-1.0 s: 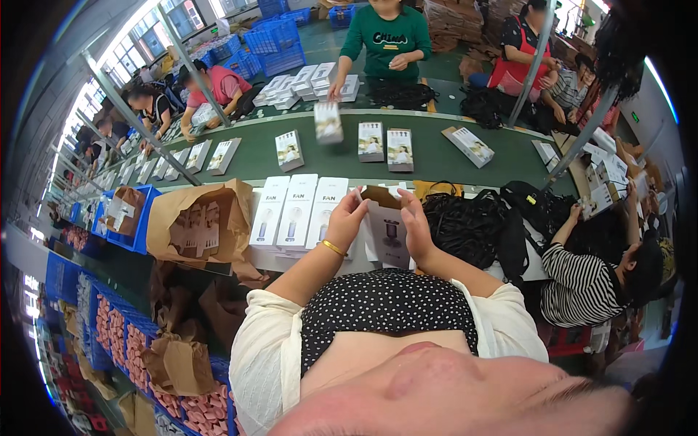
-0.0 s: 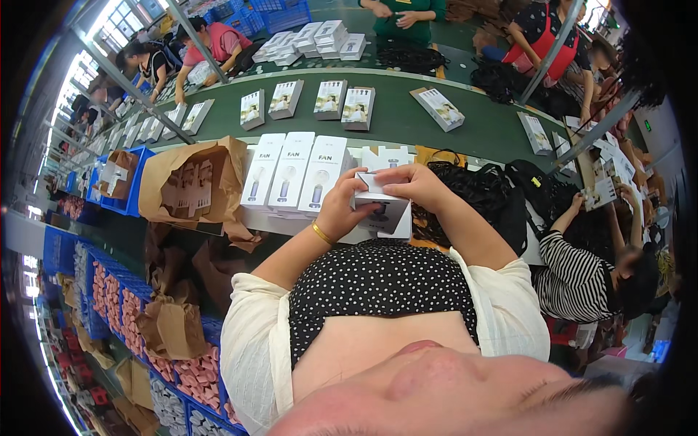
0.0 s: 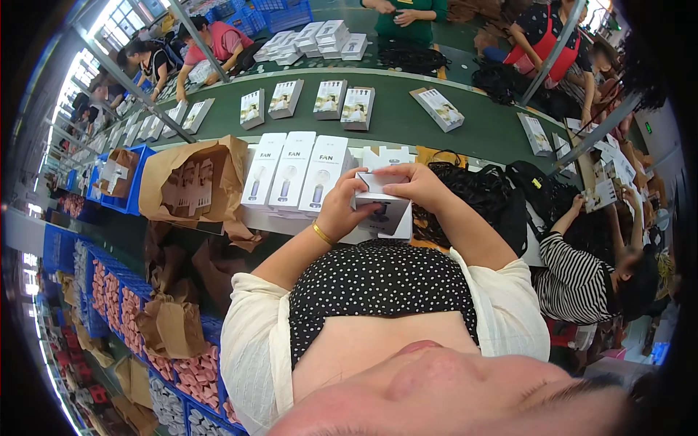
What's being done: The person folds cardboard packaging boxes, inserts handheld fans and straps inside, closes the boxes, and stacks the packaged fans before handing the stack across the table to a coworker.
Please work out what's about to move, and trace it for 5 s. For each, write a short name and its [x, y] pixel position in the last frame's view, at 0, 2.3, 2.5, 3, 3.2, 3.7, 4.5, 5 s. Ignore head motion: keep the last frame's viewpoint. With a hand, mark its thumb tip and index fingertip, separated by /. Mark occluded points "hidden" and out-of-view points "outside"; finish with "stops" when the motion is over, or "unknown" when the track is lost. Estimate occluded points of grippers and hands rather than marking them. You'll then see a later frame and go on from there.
white fan box: [381, 202] [253, 168] stops
white fan box: hidden [393, 179] [393, 179] [400, 195] [400, 189] [387, 194] [387, 196] [384, 204]
left hand: [376, 207]/[364, 188] [234, 408]/[207, 427] outside [331, 228]/[328, 215] [345, 205]/[344, 194] [364, 165]/[362, 166] [381, 201]/[377, 176] [378, 213]/[367, 193]
right hand: [387, 191]/[376, 175] [594, 374]/[610, 365] [431, 123]/[430, 117] [404, 174]/[416, 172] [405, 167]/[415, 163] [396, 187]/[398, 176] [405, 168]/[397, 154] [392, 199]/[381, 185]

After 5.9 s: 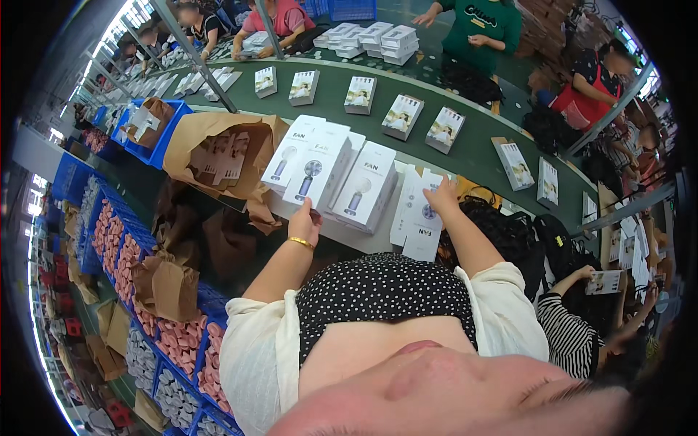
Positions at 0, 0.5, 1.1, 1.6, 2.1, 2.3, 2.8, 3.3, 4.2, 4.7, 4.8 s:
white fan box: [316, 166] [333, 158] stops
white fan box: [422, 210] [426, 209] [415, 216] [417, 212] [409, 220] [410, 220] [390, 198] [359, 177] [376, 161] stops
white fan box: hidden hidden hidden hidden hidden hidden [419, 239] [419, 212] [404, 210] [413, 212] [416, 210]
left hand: [307, 199]/[311, 202] [323, 206]/[322, 206] [396, 186]/[392, 175] [411, 219]/[409, 190] [400, 225]/[395, 205] [399, 227]/[392, 206] [351, 194]/[345, 199] [340, 215]/[348, 223] [386, 179]/[384, 179] [395, 194]/[392, 168] [400, 205]/[398, 176]
right hand: [425, 192]/[446, 175] [438, 188]/[463, 170] [429, 210]/[431, 195] [435, 197]/[438, 179] [418, 216]/[408, 200] [412, 214]/[404, 199] [455, 167]/[451, 162] [424, 203]/[451, 183] [423, 217]/[423, 202] [435, 206]/[439, 181] [435, 201]/[440, 179]

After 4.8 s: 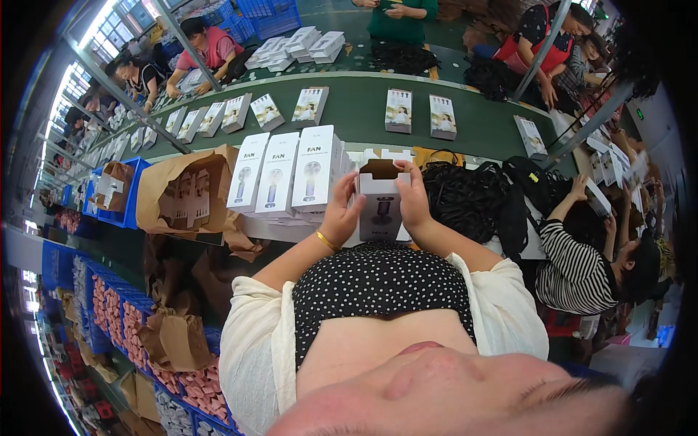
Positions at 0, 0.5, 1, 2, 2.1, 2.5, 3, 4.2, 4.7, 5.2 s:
white fan box: [381, 199] [378, 208] [375, 207] [240, 175] [243, 174] [246, 178] [238, 166] stops
white fan box: hidden hidden hidden [395, 199] [397, 199] [399, 196] [391, 194] [389, 196] [385, 202] [363, 190]
left hand: [365, 199]/[355, 171] [373, 214]/[365, 193] [372, 218]/[357, 202] [241, 209]/[250, 213] [242, 209]/[251, 213] [241, 209]/[249, 218] [300, 203]/[294, 197] [383, 204]/[375, 179] [381, 213]/[369, 192] [335, 196]/[318, 193]
right hand: [398, 185]/[397, 162] [393, 187]/[380, 171] [379, 201]/[368, 185] [396, 184]/[414, 156] [399, 185]/[418, 157] [407, 179]/[425, 152] [412, 177]/[410, 163] [411, 170]/[404, 153] [395, 200]/[382, 187] [409, 155]/[399, 147]

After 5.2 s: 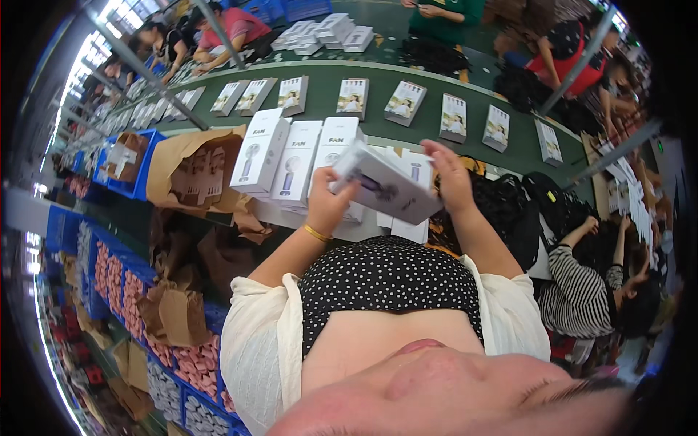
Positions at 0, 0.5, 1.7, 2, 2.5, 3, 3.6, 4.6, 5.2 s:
white fan box: [386, 183] [284, 158] [296, 147] stops
white fan box: hidden [408, 191] [405, 187] [419, 188] [413, 191] [408, 201] [364, 178] [329, 148] [329, 148]
white fan box: hidden hidden hidden hidden hidden hidden [410, 206] [409, 195] [406, 175]
left hand: [356, 186]/[339, 180] [279, 196]/[286, 201] [381, 164]/[376, 156] [389, 168]/[385, 146] [398, 197]/[397, 172] [395, 209]/[386, 188] [309, 197]/[319, 196] [359, 207]/[363, 214] [379, 175]/[366, 157]
right hand: [435, 155]/[426, 146] [416, 180]/[433, 161] [414, 191]/[415, 179] [437, 174]/[436, 156] [427, 173]/[418, 155] [406, 195]/[397, 180] [461, 144]/[457, 137] [420, 180]/[444, 159] [429, 173]/[432, 163]

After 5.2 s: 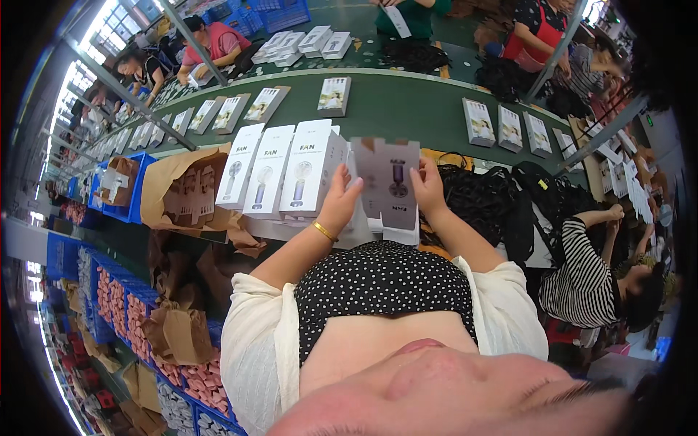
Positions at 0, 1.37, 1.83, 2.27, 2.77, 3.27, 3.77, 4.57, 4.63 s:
white fan box: [386, 181] [390, 203] [381, 205] [268, 166] [253, 174] stops
left hand: [360, 184]/[345, 167] [387, 214]/[377, 194] [373, 210]/[358, 194] [239, 209]/[245, 206] [249, 219]/[252, 218] [338, 234]/[340, 227] [366, 178]/[360, 166] [396, 206]/[387, 177] [394, 208]/[386, 182]
right hand: [411, 174]/[412, 164] [405, 204]/[389, 187] [391, 173]/[382, 155] [433, 158]/[427, 156] [399, 183]/[414, 161] [414, 173]/[430, 152] [408, 199]/[408, 187] [418, 175]/[412, 159] [420, 172]/[410, 158]

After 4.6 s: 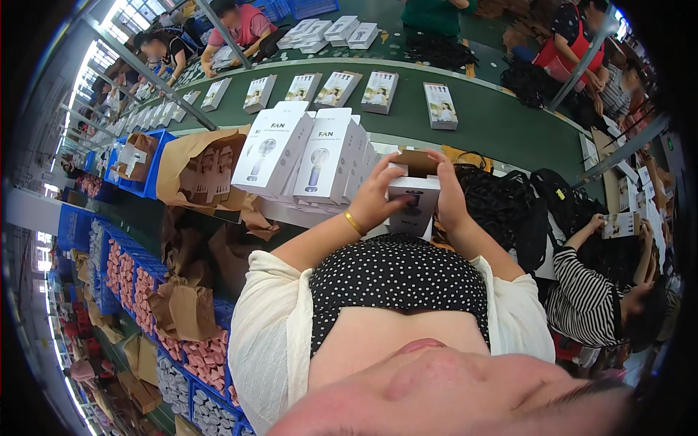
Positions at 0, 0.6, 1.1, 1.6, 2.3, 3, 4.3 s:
white fan box: [248, 152] [248, 152] [248, 152] [248, 152] [248, 152] [251, 149] [299, 73]
white fan box: [270, 150] [270, 150] [270, 150] [270, 150] [270, 150] [276, 151] [343, 72]
white fan box: [413, 193] [402, 199] [386, 175] [304, 168] [319, 157] [343, 164] [401, 77]
stack of white fan boxes: [309, 177] [309, 177] [309, 177] [309, 177] [311, 182] [298, 169] [348, 95]
left hand: [408, 200]/[403, 173] [398, 209]/[386, 189] [326, 178]/[330, 182] [294, 204]/[304, 200] [251, 217]/[258, 217] [278, 175]/[288, 167] [305, 90]/[321, 90]
right hand: [438, 167]/[428, 152] [409, 194]/[397, 179] [511, 141]/[508, 131] [466, 143]/[462, 138] [384, 177]/[385, 184] [383, 171]/[373, 183] [411, 83]/[391, 89]

